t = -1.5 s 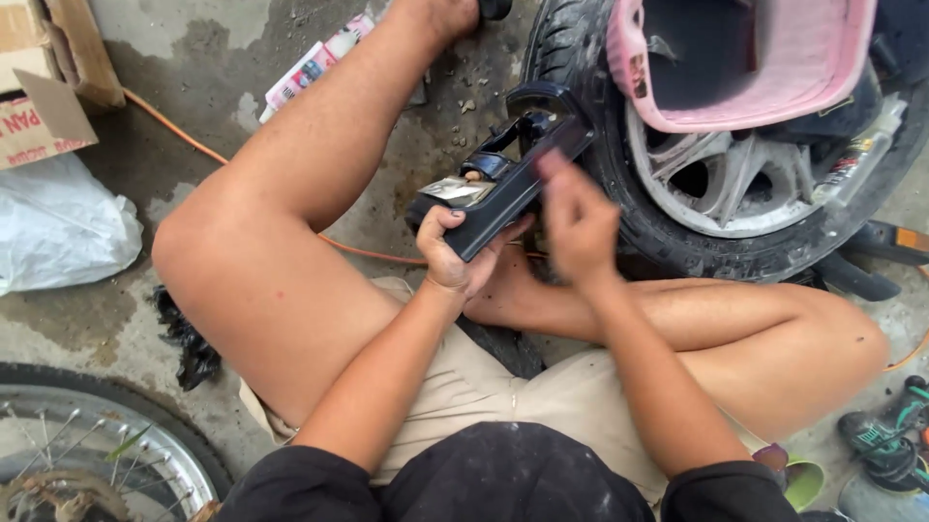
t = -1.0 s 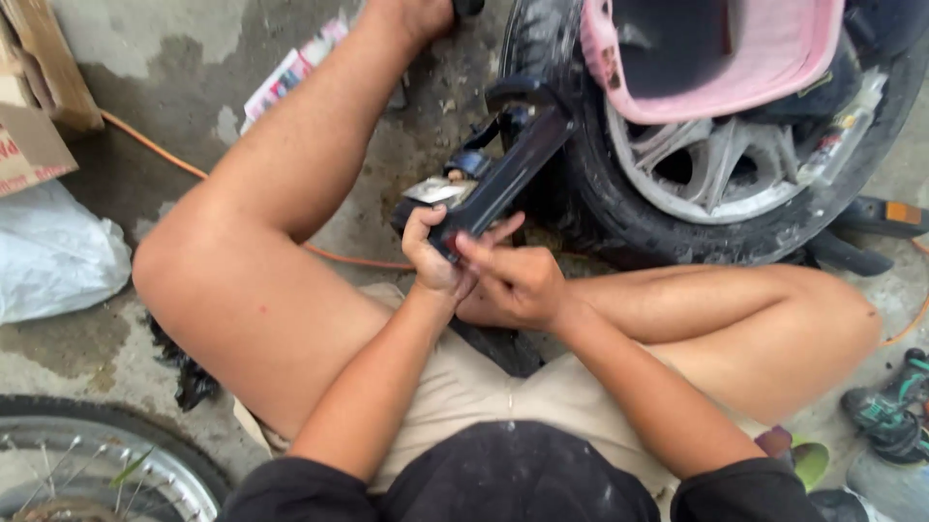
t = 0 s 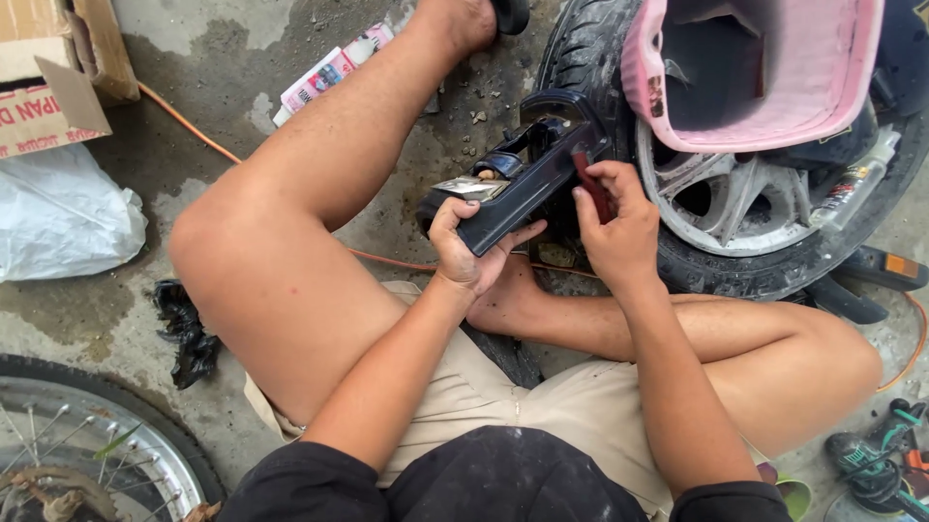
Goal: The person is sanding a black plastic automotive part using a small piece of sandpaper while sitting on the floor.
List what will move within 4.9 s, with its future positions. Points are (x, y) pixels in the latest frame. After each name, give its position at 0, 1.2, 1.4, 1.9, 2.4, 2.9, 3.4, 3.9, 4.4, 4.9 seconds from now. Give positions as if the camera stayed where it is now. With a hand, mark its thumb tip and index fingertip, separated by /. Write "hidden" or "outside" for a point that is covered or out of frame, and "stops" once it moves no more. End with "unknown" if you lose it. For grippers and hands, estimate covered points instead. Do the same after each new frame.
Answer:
folded red-brown sandpaper: (592, 186) (571, 175) (565, 179) (562, 179) (537, 205) (531, 215) (557, 187) (508, 225) (576, 152) (568, 160)
left hand: (469, 204)/(495, 179) (482, 196)/(508, 175) (478, 195)/(494, 178) (474, 197)/(496, 184) (471, 185)/(493, 178) (478, 202)/(496, 192) (485, 203)/(505, 183) (472, 187)/(495, 180) (479, 202)/(497, 193) (470, 199)/(494, 189)
right hand: (578, 190)/(590, 173) (572, 185)/(562, 174) (563, 195)/(551, 190) (552, 199)/(540, 200) (516, 240)/(507, 238) (510, 249)/(502, 247) (547, 201)/(538, 203) (520, 238)/(515, 222) (582, 179)/(584, 155) (576, 172)/(565, 166)

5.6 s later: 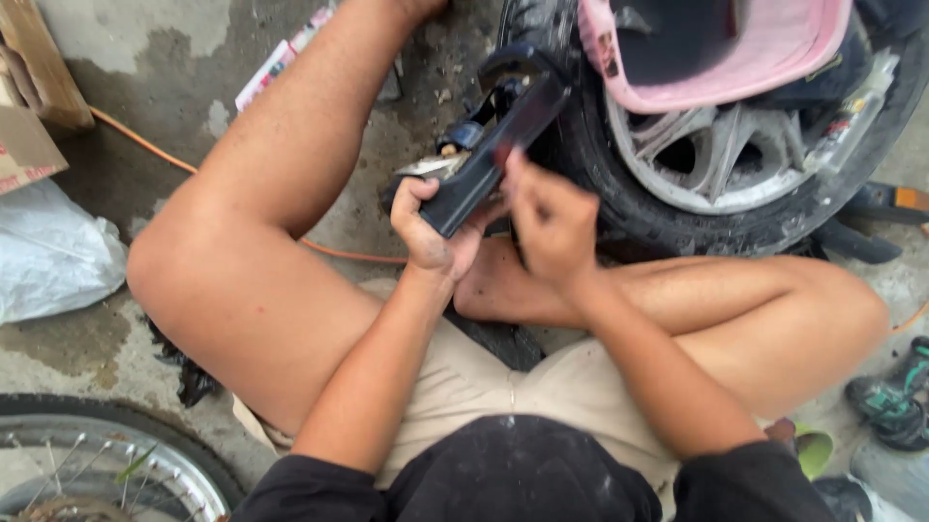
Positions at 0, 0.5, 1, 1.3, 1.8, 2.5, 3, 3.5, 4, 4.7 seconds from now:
black plastic automotive part: (486, 151) (485, 146) (486, 152) (482, 159) (490, 141) (495, 150) (491, 149) (492, 140) (495, 192) (506, 187)
folded red-brown sandpaper: (505, 154) (565, 78) (555, 93) (541, 109) (447, 229) (518, 143) (442, 240) (521, 121) (641, 151) hidden
left hand: (425, 184)/(466, 159) (429, 184)/(458, 167) (433, 182)/(463, 168) (431, 184)/(462, 177) (428, 176)/(465, 163) (442, 177)/(469, 168) (437, 167)/(466, 158) (443, 172)/(462, 160) (376, 255)/(451, 182) (377, 257)/(449, 181)
right hand: (504, 177)/(500, 163) (565, 106)/(566, 83) (560, 111)/(543, 128) (551, 130)/(539, 166) (460, 250)/(457, 254) (528, 161)/(515, 191) (462, 250)/(451, 239) (537, 148)/(529, 123) (660, 164)/(652, 125) (657, 58)/(647, 41)

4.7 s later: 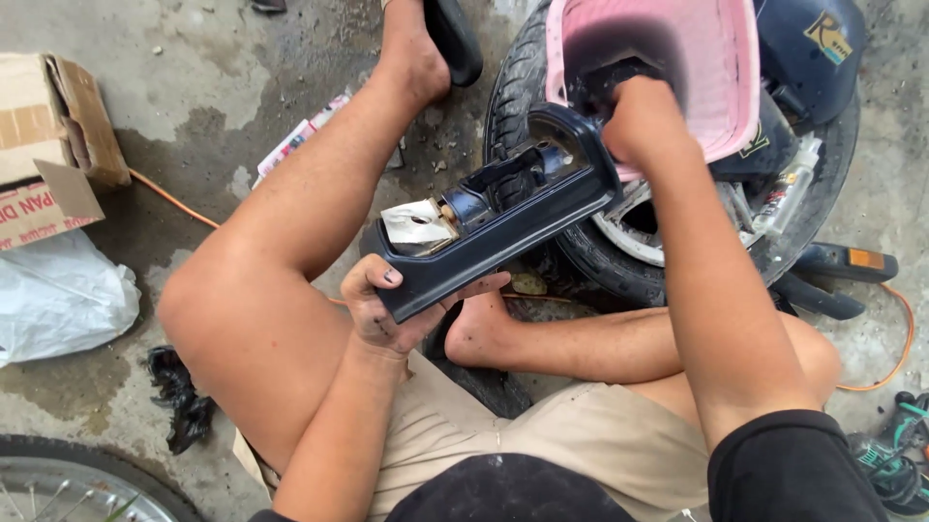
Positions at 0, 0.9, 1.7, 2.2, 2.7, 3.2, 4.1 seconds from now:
black plastic automotive part: (498, 225) (496, 184) (522, 213) (507, 240) (516, 232) stops
folded red-brown sandpaper: hidden (467, 219) (680, 186) (627, 232) (607, 221) (606, 254) (586, 220)
left hand: (392, 282)/(452, 220) (403, 226)/(450, 201) (410, 272)/(471, 211) (404, 214)/(493, 235) (422, 233)/(479, 252) (500, 248)/(467, 146) (477, 220)/(486, 228)
right hand: (626, 128)/(618, 115) (500, 243)/(474, 208) (665, 205)/(678, 181) (631, 257)/(636, 232) (584, 242)/(601, 226) (589, 273)/(611, 269) (583, 240)/(595, 206)

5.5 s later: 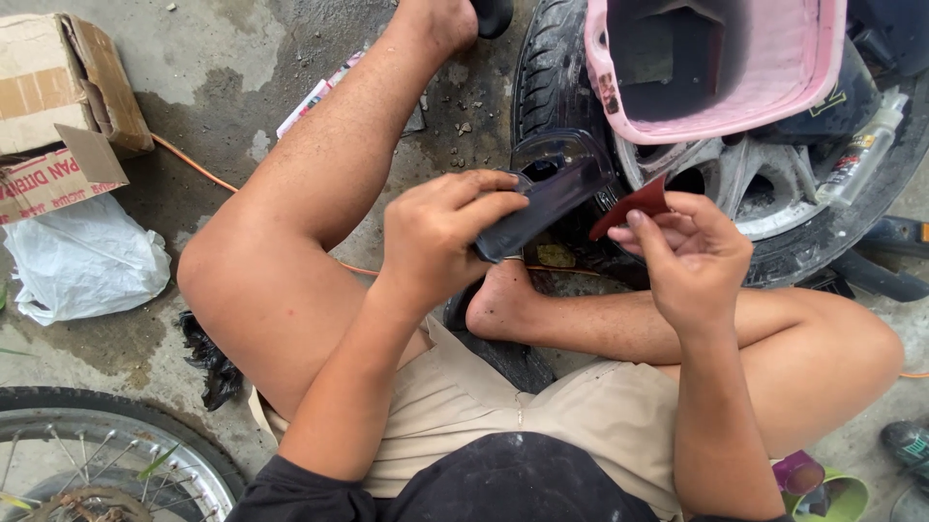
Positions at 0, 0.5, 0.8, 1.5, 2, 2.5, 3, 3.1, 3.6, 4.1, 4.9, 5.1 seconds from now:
black plastic automotive part: (543, 197) (566, 205) (568, 201) (552, 196) (554, 190) (537, 187) (524, 194) (533, 197) (539, 199) (543, 198) (533, 211) (531, 212)
folded red-brown sandpaper: (631, 207) (626, 253) (610, 247) (614, 247) (603, 258) (633, 176) (560, 164) (574, 157) (583, 159) (592, 155) (558, 197) (555, 195)
left hand: (498, 218)/(522, 203) (578, 297)/(587, 222) (573, 289)/(582, 250) (536, 256)/(574, 236) (538, 242)/(575, 229) (481, 254)/(528, 213) (512, 220)/(515, 212) (523, 228)/(522, 218) (507, 239)/(511, 231) (504, 243)/(513, 238) stops
right hand: (636, 215)/(648, 201) (645, 259)/(655, 255) (643, 240)/(629, 246) (634, 262)/(618, 239) (588, 266)/(581, 250) (645, 224)/(649, 176) (522, 256)/(569, 171) (537, 243)/(579, 155) (539, 243)/(586, 161) (547, 248)/(589, 162) (559, 224)/(555, 209) (561, 229)/(548, 203)

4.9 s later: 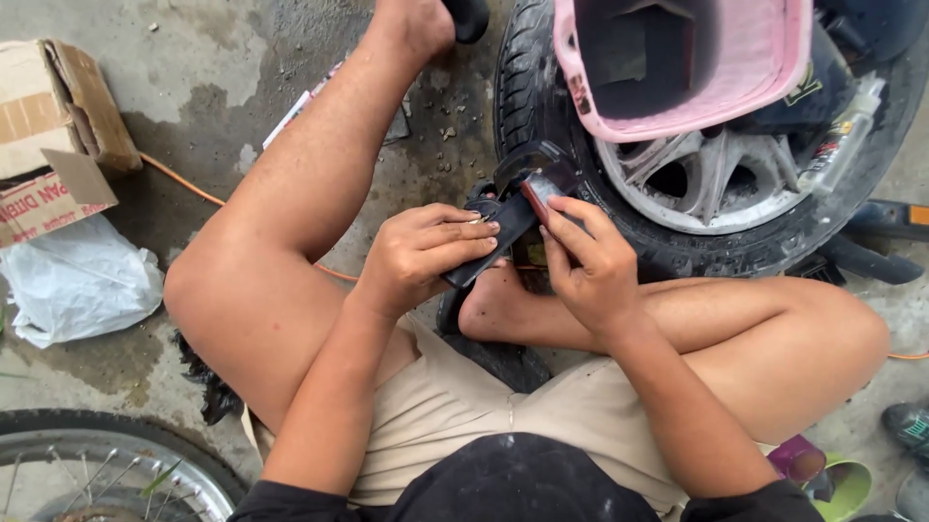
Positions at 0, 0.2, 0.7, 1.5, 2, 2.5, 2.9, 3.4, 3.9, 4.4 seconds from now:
black plastic automotive part: (511, 215) (510, 216) (512, 214) (513, 214) (513, 216) (519, 207) (507, 225) (510, 202) (511, 206) (490, 224)
folded red-brown sandpaper: (540, 199) (536, 198) (541, 200) (538, 214) (535, 214) (504, 247) (554, 184) (494, 237) (486, 253) (505, 224)
left hand: (479, 244)/(494, 243) (482, 244)/(493, 246) (488, 252)/(494, 249) (498, 261)/(509, 260) (493, 254)/(506, 258) (489, 236)/(478, 251) (475, 244)/(468, 246) (469, 226)/(458, 246) (474, 224)/(461, 244) (487, 235)/(453, 171)
right hand: (543, 226)/(538, 211) (544, 231)/(529, 205) (537, 253)/(538, 197) (538, 290)/(540, 217) (543, 291)/(539, 218) (527, 320)/(514, 255) (479, 298)/(583, 175) (524, 300)/(506, 231) (510, 324)/(488, 251) (526, 283)/(519, 202)

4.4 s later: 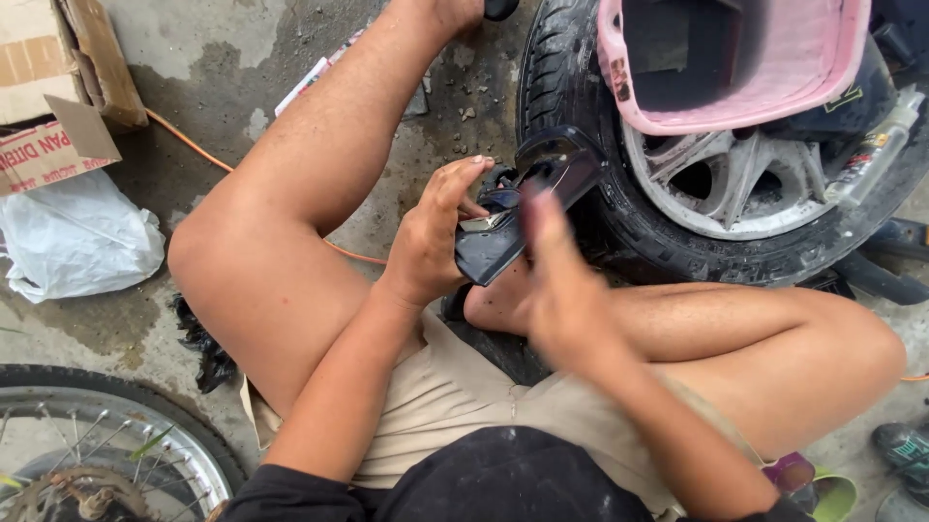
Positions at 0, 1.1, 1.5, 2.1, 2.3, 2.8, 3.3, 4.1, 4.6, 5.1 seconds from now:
folded red-brown sandpaper: (528, 215) (584, 169) (577, 170) (594, 170) (593, 163) (601, 152) (594, 152) (582, 164) (585, 156) (594, 157)
left hand: (511, 225)/(482, 155) (505, 238)/(519, 211) (493, 220)/(509, 206) (489, 230)/(511, 219) (485, 225)/(502, 216) (486, 227)/(503, 214) (485, 231)/(499, 217) (487, 231)/(502, 216) (489, 220)/(510, 212) (482, 228)/(503, 218)
right hand: (545, 278)/(544, 193) (578, 209)/(594, 157) (565, 209)/(586, 158) (586, 207)/(597, 162) (582, 202)/(599, 153) (587, 186)/(602, 147) (583, 193)/(596, 152) (569, 203)/(589, 158) (575, 191)/(594, 138) (579, 189)/(601, 146)

